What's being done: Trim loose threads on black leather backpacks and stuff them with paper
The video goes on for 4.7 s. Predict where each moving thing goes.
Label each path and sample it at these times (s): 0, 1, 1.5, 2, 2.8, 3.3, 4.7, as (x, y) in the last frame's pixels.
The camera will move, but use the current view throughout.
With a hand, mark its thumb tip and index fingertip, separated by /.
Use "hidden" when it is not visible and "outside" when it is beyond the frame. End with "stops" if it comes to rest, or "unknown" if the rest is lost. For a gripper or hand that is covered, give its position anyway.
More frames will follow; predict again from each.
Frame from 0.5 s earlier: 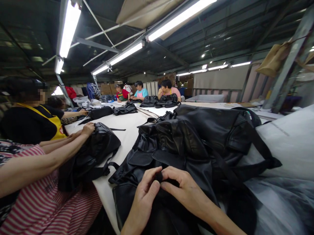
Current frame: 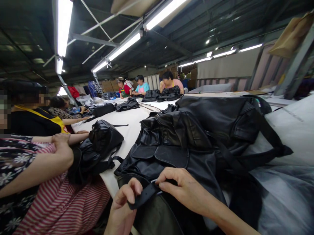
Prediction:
black leather backpack: (167, 164) (169, 164) (169, 165) (169, 163) (159, 159) (160, 161) (162, 161)
left hand: (134, 203)/(132, 205) (152, 190)/(151, 192) (158, 193)/(159, 196) (157, 182)/(162, 183) (162, 180)/(164, 180) (158, 177)/(159, 178) (156, 187)/(160, 177)
right hand: (160, 184)/(157, 189) (158, 186)/(160, 193) (161, 186)/(160, 191) (166, 175)/(157, 172) (159, 172)/(163, 182) (154, 175)/(154, 177) (155, 173)/(159, 176)

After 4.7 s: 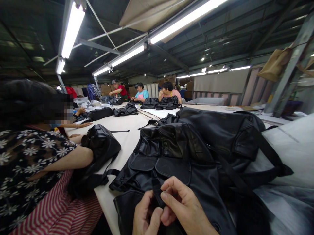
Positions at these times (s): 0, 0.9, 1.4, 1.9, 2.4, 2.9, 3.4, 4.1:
black leather backpack: (166, 175) (166, 174) (169, 174) (165, 176) (162, 175) (169, 170) (172, 173) (171, 162)
left hand: (159, 205)/(162, 193) (158, 197)/(163, 193) (163, 208)/(165, 193) (141, 204)/(148, 202) (139, 178)/(143, 179) (157, 165)/(153, 162) (158, 170)/(151, 166) (141, 157)/(142, 160)
right hand: (159, 190)/(162, 192) (165, 187)/(164, 191) (175, 195)/(170, 201) (178, 181)/(174, 182) (177, 152)/(173, 153) (186, 151)/(184, 155) (187, 152)/(181, 154) (195, 142)/(192, 149)

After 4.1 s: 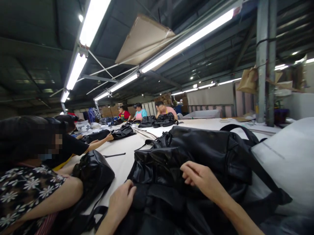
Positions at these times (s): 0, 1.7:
black leather backpack: (162, 193) (129, 109)
left hand: (132, 188)/(133, 192) (118, 104)/(119, 101)
right hand: (183, 167)/(182, 176) (147, 90)/(146, 84)

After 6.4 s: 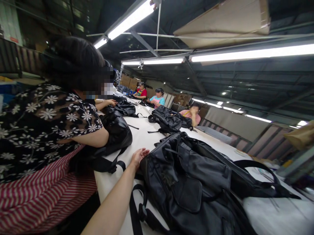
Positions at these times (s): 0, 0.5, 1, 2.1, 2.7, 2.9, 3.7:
black leather backpack: (191, 186) (192, 185) (185, 186) (192, 190) (191, 193) (192, 191) (206, 226)
left hand: (142, 146)/(145, 147) (142, 146)/(145, 147) (143, 145)/(145, 146) (160, 171)/(166, 167) (156, 163)/(153, 156) (155, 151)/(152, 146) (179, 183)/(182, 185)

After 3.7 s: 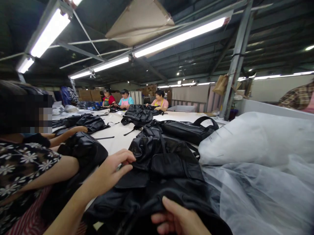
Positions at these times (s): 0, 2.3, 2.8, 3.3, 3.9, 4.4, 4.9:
black leather backpack: (155, 183) (150, 168) stops
translucent plastic bag: hidden outside outside (231, 181) (175, 189) (171, 190) (157, 195)
right hand: (159, 195)/(154, 212) outside unknown

